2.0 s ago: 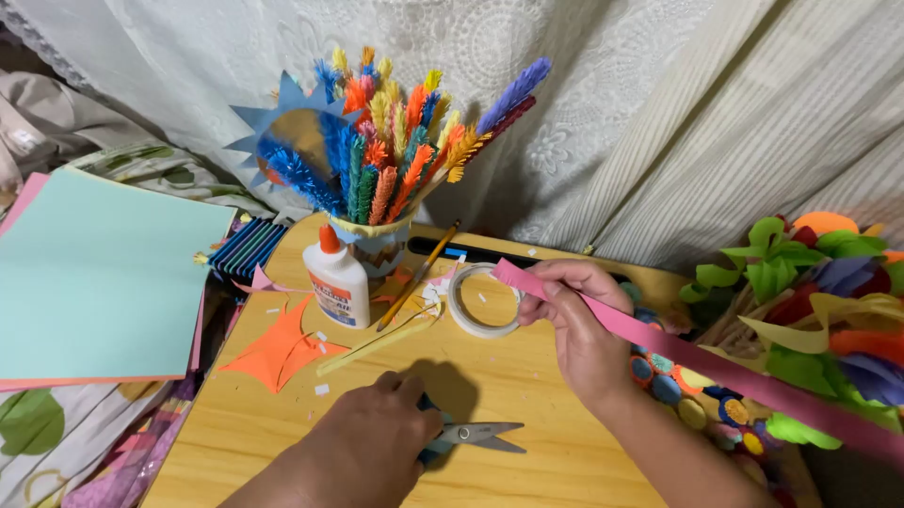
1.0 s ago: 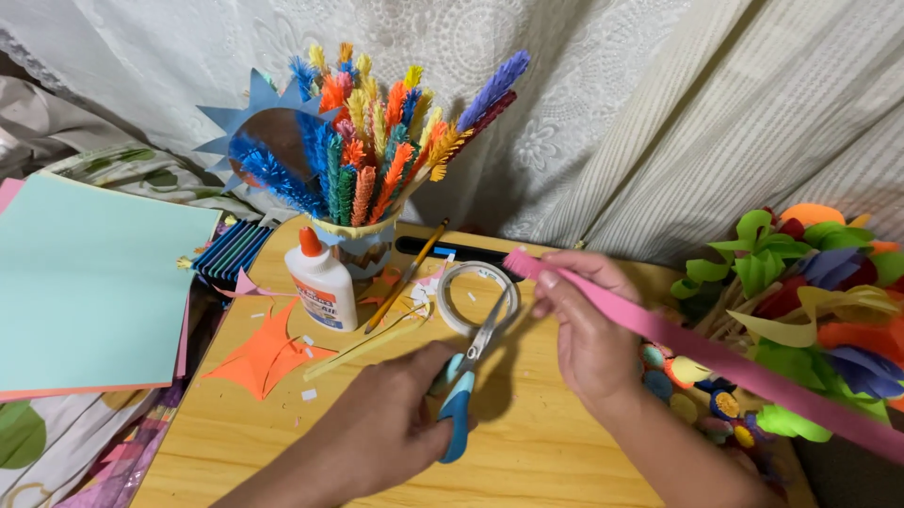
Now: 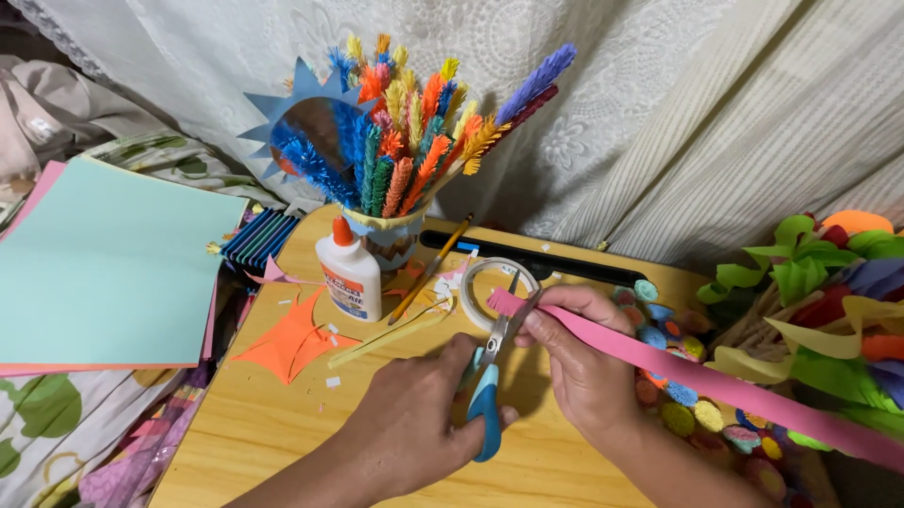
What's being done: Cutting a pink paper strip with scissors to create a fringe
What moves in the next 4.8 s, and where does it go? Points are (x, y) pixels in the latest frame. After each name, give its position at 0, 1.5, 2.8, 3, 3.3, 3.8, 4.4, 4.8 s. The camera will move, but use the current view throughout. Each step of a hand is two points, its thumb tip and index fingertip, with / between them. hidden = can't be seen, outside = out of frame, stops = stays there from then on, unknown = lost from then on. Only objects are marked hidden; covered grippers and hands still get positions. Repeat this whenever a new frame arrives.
left hand: (508, 415)/(477, 370) (471, 415)/(475, 377) (469, 420)/(472, 385) (469, 418)/(475, 382) (467, 415)/(476, 387) (469, 416)/(473, 384) (468, 415)/(478, 385) (474, 422)/(473, 394)

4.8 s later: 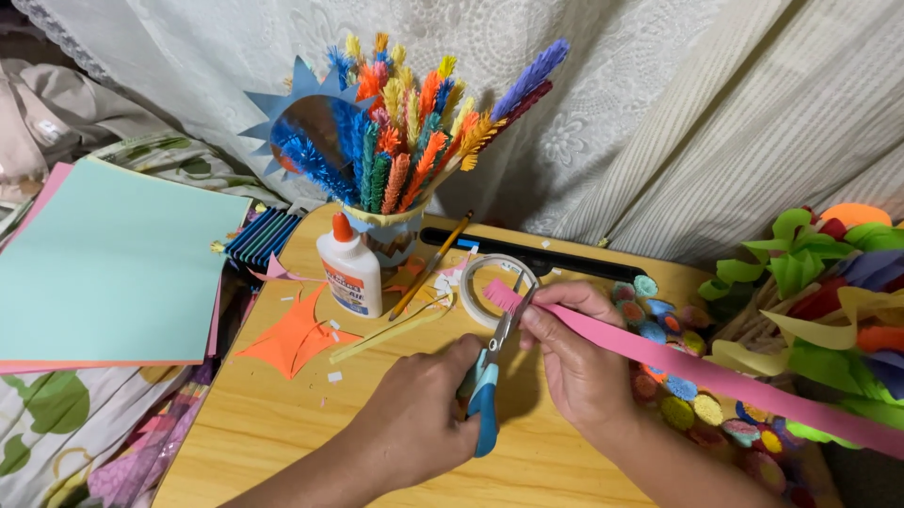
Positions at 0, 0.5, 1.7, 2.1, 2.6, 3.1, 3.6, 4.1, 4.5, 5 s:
left hand: (473, 415)/(472, 387) (468, 407)/(477, 376) (468, 407)/(479, 374) (472, 412)/(476, 384) (475, 410)/(474, 385) (467, 407)/(477, 374) (468, 407)/(477, 376) (470, 409)/(489, 369) (473, 409)/(482, 379) (469, 405)/(476, 375)

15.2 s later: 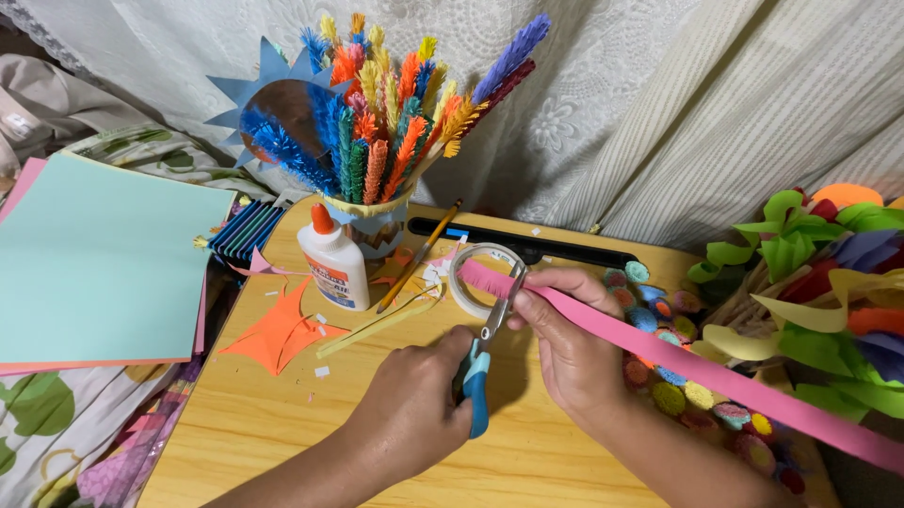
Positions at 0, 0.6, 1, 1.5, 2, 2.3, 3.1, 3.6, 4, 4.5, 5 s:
right hand: (520, 299)/(530, 281) (520, 301)/(528, 285) (520, 304)/(528, 287) (516, 302)/(526, 285) (515, 300)/(525, 285) (517, 302)/(525, 285) (525, 300)/(531, 282) (515, 303)/(524, 289) (509, 307)/(519, 293) stops

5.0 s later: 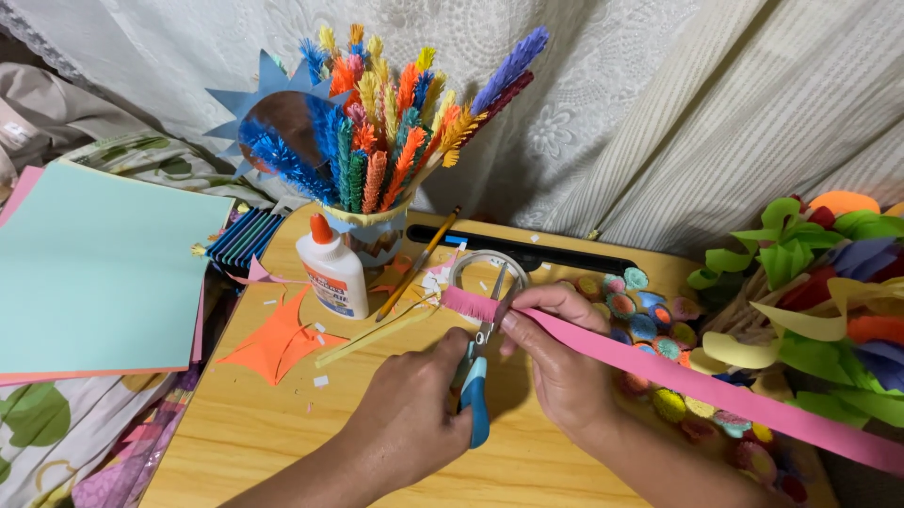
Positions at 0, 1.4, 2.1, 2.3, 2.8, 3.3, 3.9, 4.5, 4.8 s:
blue-handled scissors: (477, 346) (479, 349) (481, 348) (487, 341) (541, 306) (538, 306) (532, 306) (527, 307) (527, 312)
long pink paper strip: (675, 377) (678, 369) (691, 377) (700, 374) (754, 342) (747, 328) (731, 328) stops
left hand: (461, 405)/(469, 366) (466, 408)/(467, 372) (472, 410)/(474, 375) (477, 405)/(484, 357) (525, 367)/(522, 330) (520, 369)/(522, 331) (517, 368)/(522, 321) (512, 369)/(514, 322) (512, 372)/(513, 321)
right hand: (505, 319)/(514, 306) (517, 308)/(524, 295) (516, 309)/(524, 294) (523, 303)/(531, 289) (590, 267)/(601, 252) (587, 265)/(594, 248) (574, 270)/(582, 255) (576, 262)/(584, 250) (570, 270)/(581, 257)

